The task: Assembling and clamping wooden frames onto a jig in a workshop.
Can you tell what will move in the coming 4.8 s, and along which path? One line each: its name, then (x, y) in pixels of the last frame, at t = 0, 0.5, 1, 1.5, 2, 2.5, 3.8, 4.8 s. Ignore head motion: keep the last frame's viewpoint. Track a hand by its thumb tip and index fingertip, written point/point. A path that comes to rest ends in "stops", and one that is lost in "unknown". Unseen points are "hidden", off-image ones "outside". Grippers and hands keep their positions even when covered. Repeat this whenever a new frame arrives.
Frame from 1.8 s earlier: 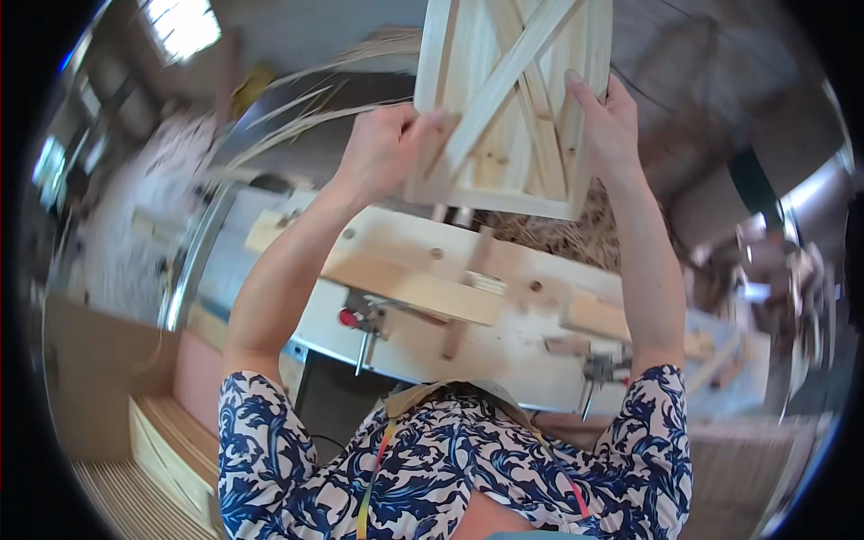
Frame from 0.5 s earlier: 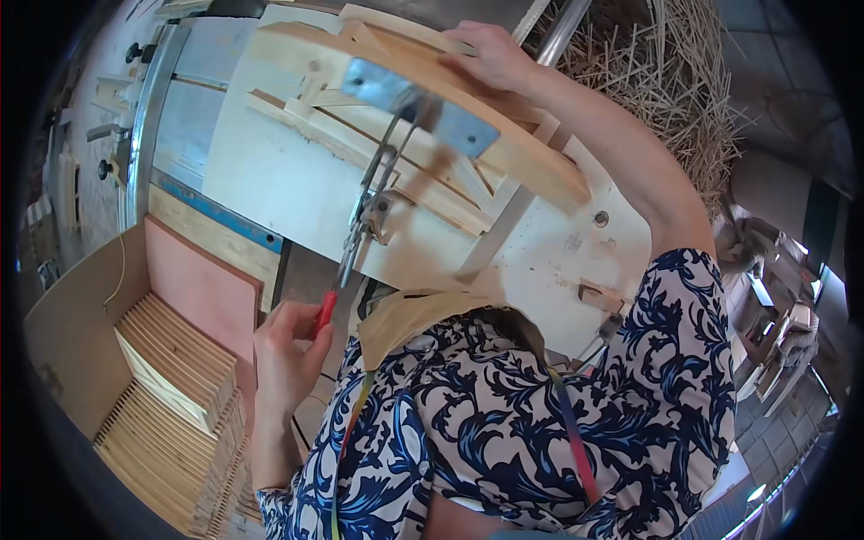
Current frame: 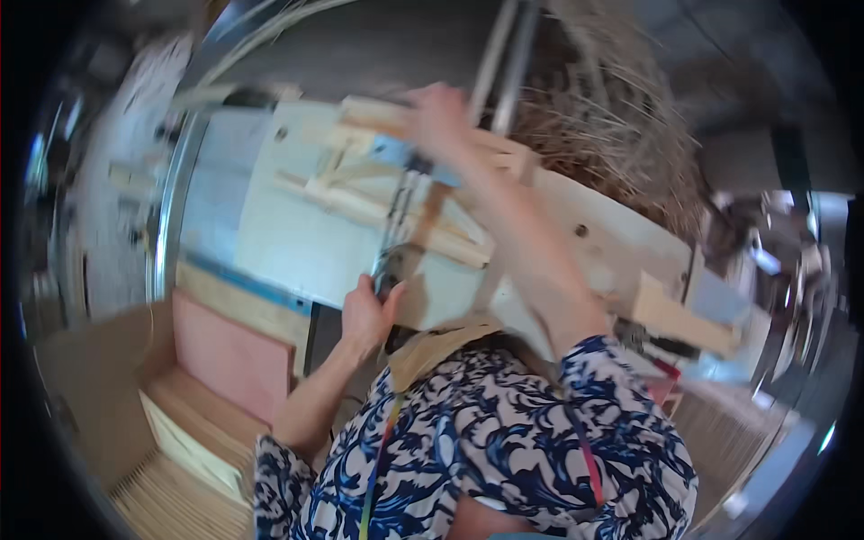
wooden X-braced panel: (412, 182) (412, 182) (412, 182) (412, 182) (412, 182) (412, 182) (402, 216) (411, 227)
wooden X-braced panel: hidden (673, 465) (686, 460) (762, 265) (595, 138) (610, 253) (633, 270) (637, 276)
red-handled toggle clamp with wooden bar: (402, 216) (398, 232) (393, 249) (388, 266) (388, 266) hidden (345, 255) (372, 262)
red-handled toggle clamp with wooden bar: (645, 340) (645, 340) (645, 340) (644, 333) (643, 327) (625, 343) (605, 313) (635, 321)
sliding saw table with white jig board: (506, 250) (506, 250) (506, 250) (506, 250) (506, 250) (506, 250) (546, 289) (553, 306)
left hand: (410, 288)/(382, 287) (460, 361)/(447, 345) (572, 325)/(584, 317) (764, 89)/(773, 157) (597, 118)/(586, 109) (623, 230)/(615, 217) (417, 330)/(410, 357) (408, 318)/(393, 325)
right hand: (408, 119)/(416, 102) (654, 431)/(656, 433) (662, 477)/(671, 477) (739, 359)/(751, 348) (676, 349)/(686, 353) (671, 352)/(676, 362) (681, 325)/(682, 338) (685, 325)/(693, 340)

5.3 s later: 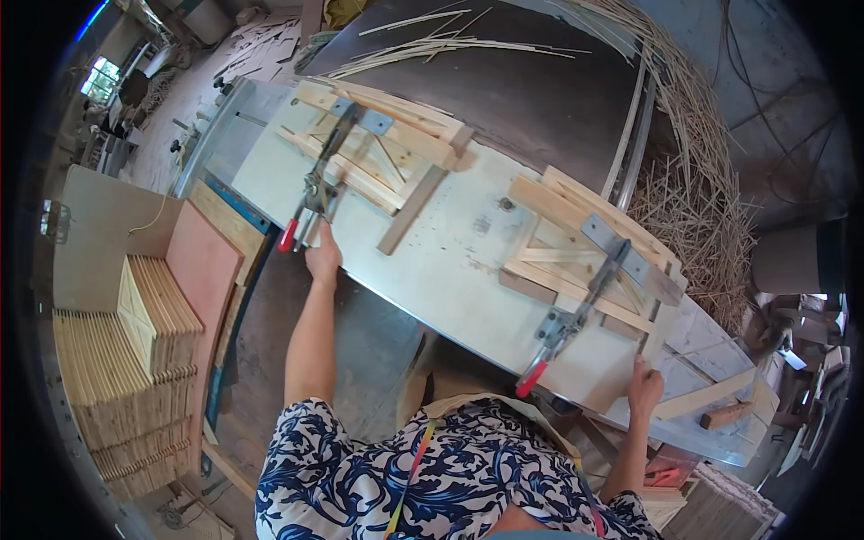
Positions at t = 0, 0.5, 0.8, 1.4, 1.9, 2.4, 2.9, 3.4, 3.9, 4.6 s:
wooden X-braced panel: (367, 143) (353, 147) (401, 159) (513, 219) (528, 227) (521, 221) (520, 225) (527, 203) (389, 141) (389, 141)
wooden X-braced panel: (587, 256) (570, 248) (581, 242) (611, 260) (598, 260) (597, 254) (613, 273) (617, 255) (615, 266) (615, 266)
red-handled toggle clamp with wooden bar: (321, 169) (297, 174) (358, 201) (535, 302) (586, 329) (602, 345) (640, 344) (671, 344) (400, 232) (341, 164)
red-handled toggle clamp with wooden bar: (578, 313) (550, 297) (554, 282) (590, 316) (581, 321) (575, 321) (600, 334) (608, 313) (585, 317) (608, 314)
sliding saw table with white jig board: (452, 250) (429, 249) (468, 251) (543, 302) (533, 306) (521, 303) (530, 308) (539, 276) (472, 265) (472, 265)
left hand: (334, 222)/(328, 246) (326, 248)/(332, 267) (491, 359)/(498, 358) (559, 357)/(541, 368) (557, 357)/(529, 377) (559, 356)/(535, 374) (546, 359)/(528, 375) (553, 346)/(533, 356) (486, 318)/(480, 314) (339, 212)/(327, 222)
right hand: (647, 359)/(654, 376) (637, 362)/(648, 376) (636, 370)/(647, 376) (729, 453)/(720, 461) (737, 440)/(728, 445) (732, 443)/(727, 447) (740, 455)/(727, 459) (741, 455)/(729, 459) (705, 392)/(707, 382) (569, 362)/(573, 362)

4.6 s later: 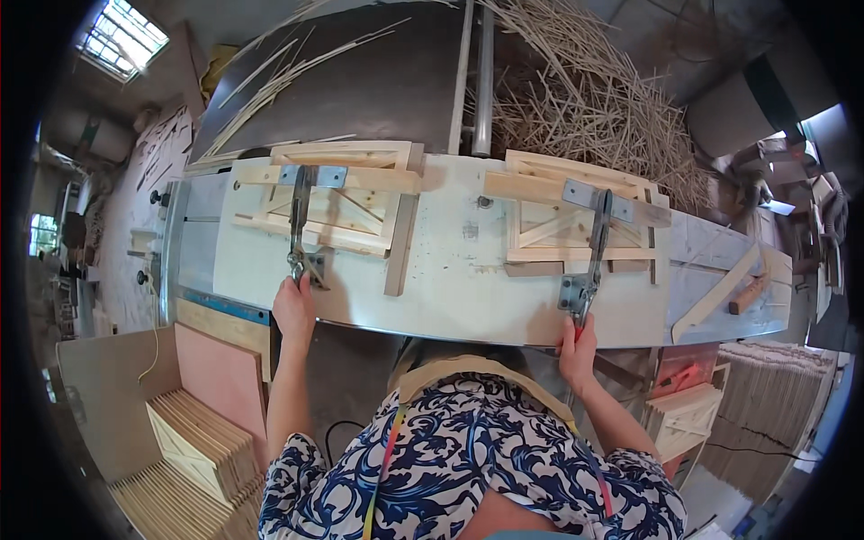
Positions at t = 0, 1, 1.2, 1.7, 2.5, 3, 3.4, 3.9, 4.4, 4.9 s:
wooden X-braced panel: (337, 197) (337, 197) (337, 197) (337, 197) (78, 302) (217, 441) (187, 427) (185, 429) (174, 419) (174, 419)
red-handled toggle clamp with wooden bar: (298, 229) (291, 238) (279, 265) (301, 271) stops
red-handled toggle clamp with wooden bar: (591, 263) (592, 273) (602, 290) (579, 310) stops
left hand: (313, 274)/(305, 287) (275, 311)/(282, 297) (270, 289)/(270, 270) (311, 321)/(308, 296) (168, 408)/(158, 405) (236, 485)/(223, 471) (210, 469)/(209, 457) (211, 465)/(220, 459) (218, 433)/(223, 428) (499, 149)/(496, 130)
right hand: (575, 319)/(578, 318) (591, 353)/(601, 344) (617, 326)/(628, 321) (400, 97)/(406, 87) (111, 90)/(90, 105) (159, 424)/(142, 428) (168, 408)/(168, 396) (162, 404)/(161, 392) (254, 409)/(263, 404) (494, 422)/(500, 413)

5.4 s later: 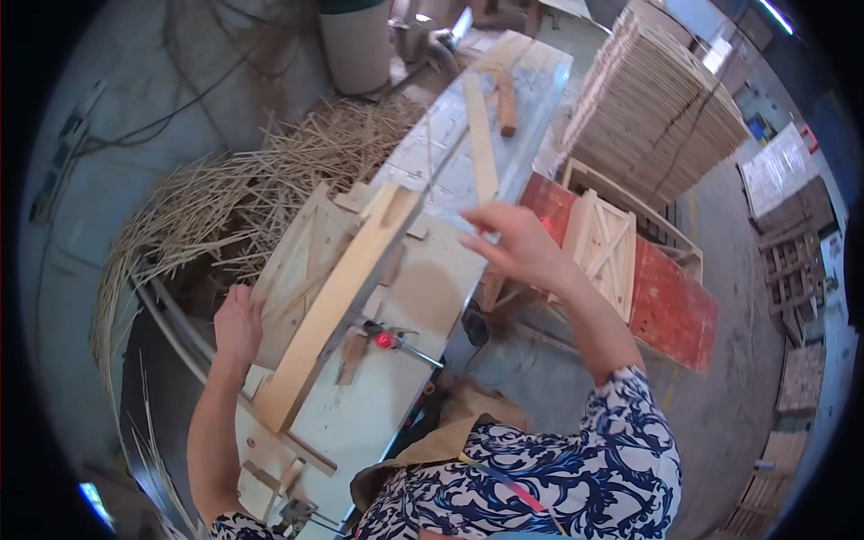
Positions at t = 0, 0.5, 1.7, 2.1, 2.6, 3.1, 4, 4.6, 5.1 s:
wooden X-braced panel: (300, 277) (127, 421) (297, 436) (260, 453) stops
wooden X-braced panel: (605, 254) (605, 254) (605, 254) (605, 254) (605, 254) (695, 318) (146, 234) (363, 260) (389, 248)
red-handled toggle clamp with wooden bar: (297, 513) (297, 513) (312, 473) (293, 462) (251, 500) stops
red-handled toggle clamp with wooden bar: (378, 335) (378, 335) (378, 335) (378, 335) (378, 335) (378, 335) (378, 335) (476, 327) (417, 304)
left hand: (266, 303)/(256, 295) (161, 537)/(162, 537) (377, 500)/(365, 505) (356, 490)/(329, 497) (418, 459)/(415, 450) (428, 427)/(429, 421) (111, 282)/(115, 275) (330, 245)/(313, 256) (346, 224)/(332, 233)
right hand: (475, 242)/(475, 220) (68, 331)/(71, 305) (262, 379)/(252, 371) (256, 363)/(224, 343) (663, 305)/(682, 289) (682, 311)/(685, 304) (516, 279)/(524, 256) (492, 317)/(499, 301) (526, 373)/(532, 363)

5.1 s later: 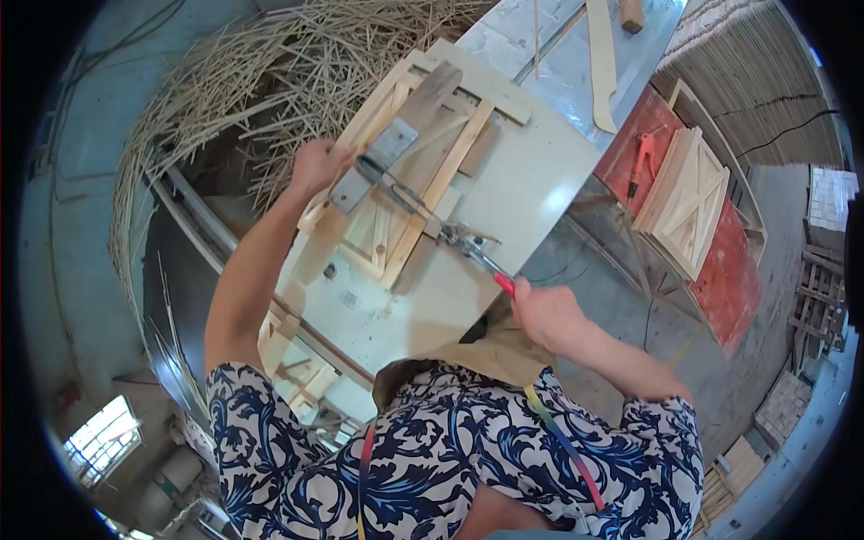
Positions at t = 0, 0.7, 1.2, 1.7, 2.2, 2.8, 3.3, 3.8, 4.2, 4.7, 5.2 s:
wooden X-braced panel: (297, 364) (297, 364) (292, 373) (297, 358) (293, 360) (296, 372) (307, 388) (366, 349) (360, 372) (357, 276) (362, 166)
wooden X-braced panel: (405, 169) (393, 203) (398, 173) (401, 165) (403, 170) (392, 157) (388, 190) (398, 183) (390, 203) (457, 102) (500, 25)
red-handled toggle clamp with wooden bar: (305, 417) (305, 417) (316, 420) (322, 401) (319, 418) (329, 435) (354, 438) (512, 367) (515, 364) (535, 211) (537, 64)
red-handled toggle clamp with wooden bar: (435, 223) (452, 200) (478, 186) (491, 172) (479, 183) (442, 185) (424, 264) (459, 259) (477, 269) (484, 195) (489, 130)
sliding saw table with white jig board: (371, 317) (371, 317) (377, 319) (391, 309) (382, 313) (388, 305) (412, 336) (489, 286) (489, 289) (571, 91) (614, 28)
left hand: (360, 149)/(347, 154) (328, 329)/(339, 328) (395, 397)/(399, 399) (398, 393)/(396, 393) (387, 412)/(388, 394) (435, 372)/(438, 351) (532, 222)/(537, 219) (531, 232)/(532, 228) (517, 233)/(519, 251) (531, 248)/(525, 263) (562, 204)/(551, 217)
right hand: (526, 307)/(534, 298) (542, 182)/(548, 167) (530, 98)/(562, 89) (536, 90)/(573, 84) (532, 101)/(568, 95) (539, 98)/(564, 101) (647, 85)/(644, 92) outside (670, 4)/(672, 3) outside/(683, 6) outside

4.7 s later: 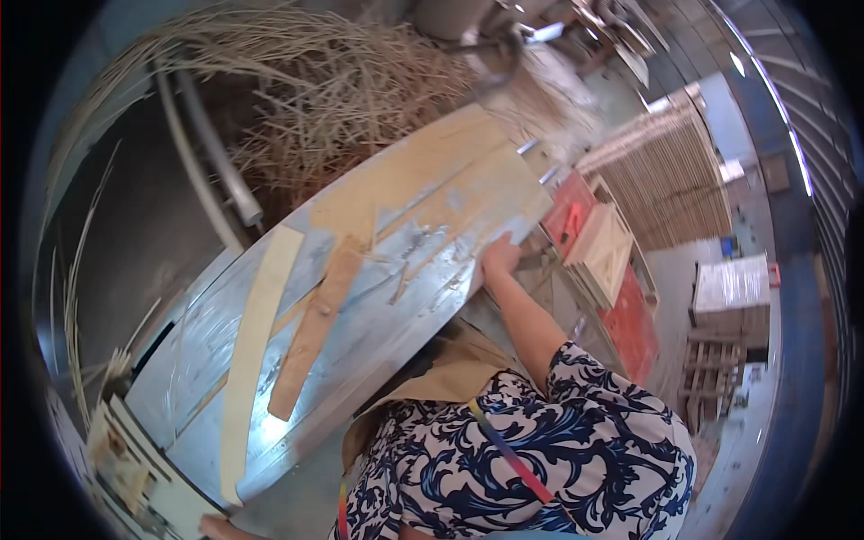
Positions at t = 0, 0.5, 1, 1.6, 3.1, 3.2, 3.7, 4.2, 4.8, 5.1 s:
wooden X-braced panel: hidden hidden hidden (98, 452) (98, 452) (98, 452) (74, 421) hidden hidden hidden
wooden X-braced panel: (121, 466) (118, 438) (131, 383) (158, 348) (158, 348) (158, 348) (158, 348) (158, 348) hidden hidden
red-handled toggle clamp with wooden bar: (146, 518) (137, 491) (128, 456) (161, 435) (144, 487) (140, 496) hidden hidden hidden hidden
sliding saw table with white jig board: (155, 506) (171, 479) (116, 480) (142, 476) stops
left hand: (229, 515)/(226, 523) (241, 503)/(231, 510) (225, 469)/(246, 463) unknown
right hand: (509, 231)/(504, 247) (542, 209)/(537, 226) (556, 170)/(562, 171) (203, 484)/(189, 454) (145, 502)/(147, 489) (139, 512)/(133, 500) unknown

